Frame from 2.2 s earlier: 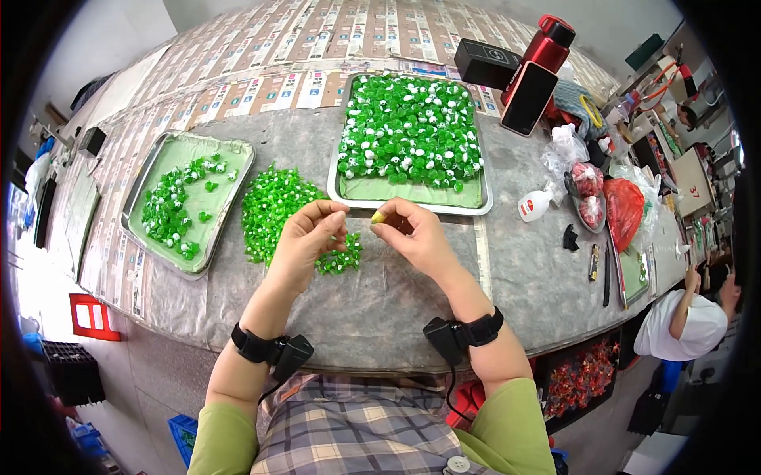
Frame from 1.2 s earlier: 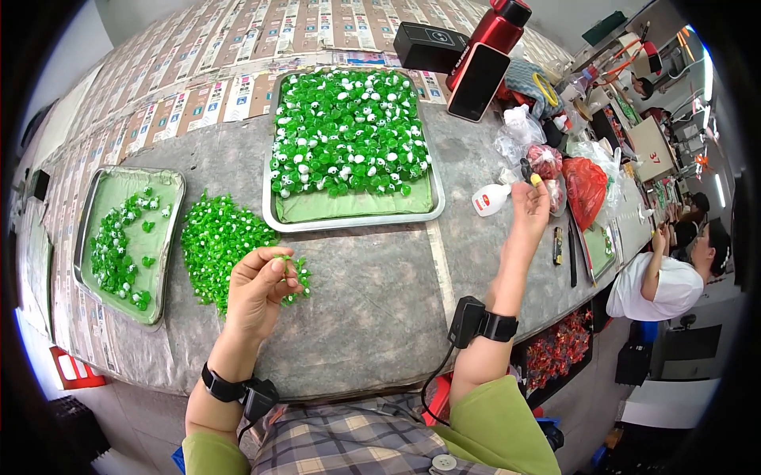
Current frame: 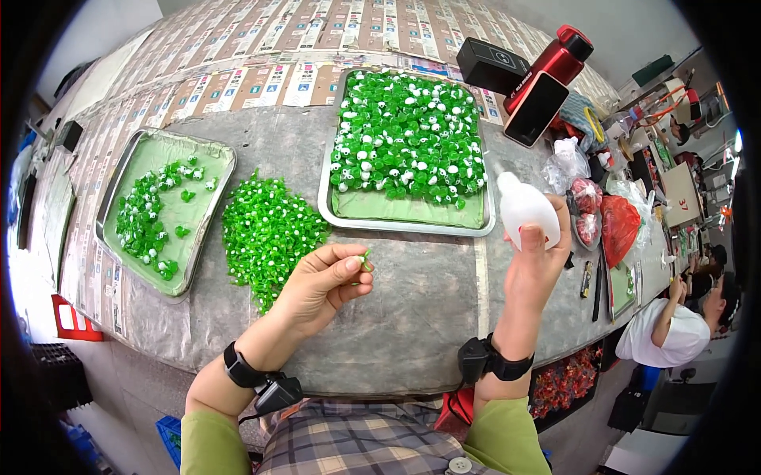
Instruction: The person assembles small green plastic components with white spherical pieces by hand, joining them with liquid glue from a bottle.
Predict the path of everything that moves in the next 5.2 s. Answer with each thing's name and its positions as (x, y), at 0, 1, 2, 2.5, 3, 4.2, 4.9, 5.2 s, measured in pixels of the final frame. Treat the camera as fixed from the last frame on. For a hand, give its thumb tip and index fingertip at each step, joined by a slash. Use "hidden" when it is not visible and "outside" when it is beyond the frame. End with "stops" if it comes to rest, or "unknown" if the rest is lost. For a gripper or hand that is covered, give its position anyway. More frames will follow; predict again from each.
white glue bottle: (527, 211) (446, 283) (449, 277) (450, 280) (459, 272) (534, 225) stops
small green plastic sprig: (365, 258) (360, 271) (361, 269) (354, 266) stops
white ball piece with green base: hidden hidden hidden hidden hidden (465, 201) (368, 270) (372, 263)
left hand: (351, 260)/(362, 251) (350, 271)/(353, 267) (348, 269)/(356, 271) (349, 269)/(349, 259) stops
right hand: (528, 227)/(534, 200) (427, 309)/(465, 261) (440, 296)/(470, 262) (441, 302)/(471, 264) (461, 289)/(484, 254) (459, 211)/(472, 197) (383, 275)/(377, 256) (385, 271)/(383, 250)

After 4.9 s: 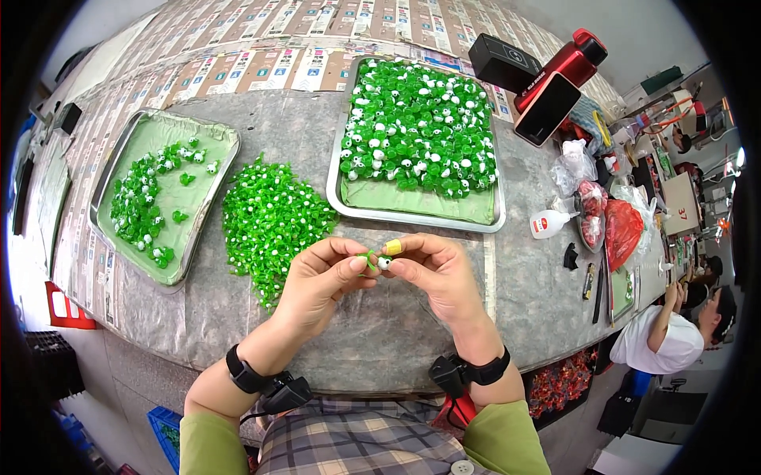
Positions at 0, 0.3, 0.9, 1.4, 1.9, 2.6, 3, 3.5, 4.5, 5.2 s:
small green plastic sprig: (370, 258) (365, 254) (371, 260) (370, 260) (374, 269) (318, 221) (252, 210) (193, 200) stops
white ball piece with green base: (384, 262) (389, 255) (383, 259) (384, 260) (384, 268) (325, 217) (254, 208) (191, 201) stops
small green plastic sprig: hidden hidden hidden hidden hidden hidden hidden hidden (342, 244) (361, 255)
left hand: (357, 259)/(363, 250) (356, 258)/(359, 251) (363, 264)/(363, 256) (363, 266)/(363, 258) (367, 276)/(367, 263) (317, 237)/(315, 228) (241, 198)/(230, 176) (339, 246)/(340, 234) (333, 241)/(340, 237) (347, 254)/(353, 247)
right hand: (395, 269)/(390, 249) (399, 265)/(398, 243) (394, 269)/(395, 249) (394, 268)/(394, 250) (392, 271)/(382, 250) (388, 257)/(385, 244) (365, 281)/(368, 269) (373, 280)/(377, 267) (573, 218)/(588, 217) (542, 240)/(552, 209)

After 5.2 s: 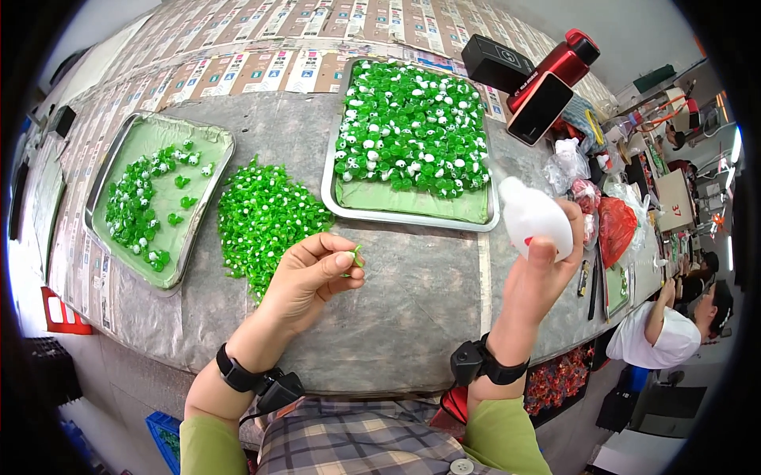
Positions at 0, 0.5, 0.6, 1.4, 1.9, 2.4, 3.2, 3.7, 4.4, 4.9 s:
white glue bottle: (535, 218) (453, 274) (453, 274) (455, 264) (454, 269) (532, 200) (513, 200) (509, 204) (546, 232) (546, 232)
small green plastic sprig: (357, 255) (358, 258) (359, 258) (360, 254) (352, 252) (349, 251) (344, 247) stops
left hand: (342, 254)/(348, 247) (345, 256)/(351, 250) (345, 256)/(351, 250) (345, 255)/(347, 258) (343, 254)/(345, 242) (342, 253)/(343, 242) (336, 248)/(337, 241) stops
right hand: (537, 236)/(546, 206) (422, 304)/(471, 254) (420, 302)/(470, 253) (433, 287)/(475, 245) (435, 289)/(471, 250) (526, 208)/(538, 197) (534, 182)/(538, 176) (510, 221)/(519, 193) (555, 196)/(570, 186) (488, 184)/(494, 174)

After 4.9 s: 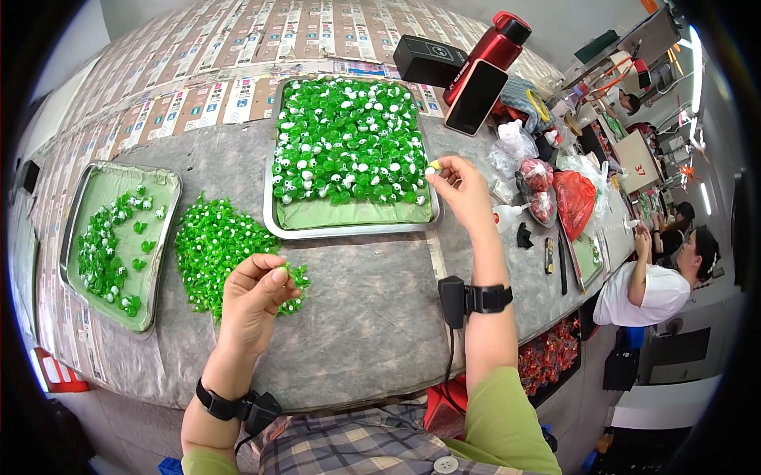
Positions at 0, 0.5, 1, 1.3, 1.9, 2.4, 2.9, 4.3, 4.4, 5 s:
small green plastic sprig: (287, 268) (307, 282) (311, 284) (310, 285) (310, 286) (308, 280) (309, 286) (299, 278) stops
white ball piece with green base: (429, 173) (331, 291) (329, 296) (328, 296) (328, 289) (321, 278) stops
left hand: (279, 270)/(280, 262) (296, 283)/(301, 274) (299, 286)/(304, 278) (297, 285)/(303, 277) (298, 285)/(303, 277) (298, 284)/(302, 273) (300, 291)/(304, 278) (286, 280)/(294, 272) stops
right hand: (430, 182)/(436, 170) (338, 300)/(336, 282) (335, 304)/(333, 285) (335, 303)/(333, 287) (338, 294)/(326, 278) (324, 284)/(315, 270) (330, 271)/(311, 269) (335, 275)/(321, 262) (335, 276)/(320, 261) (331, 273)/(317, 269)

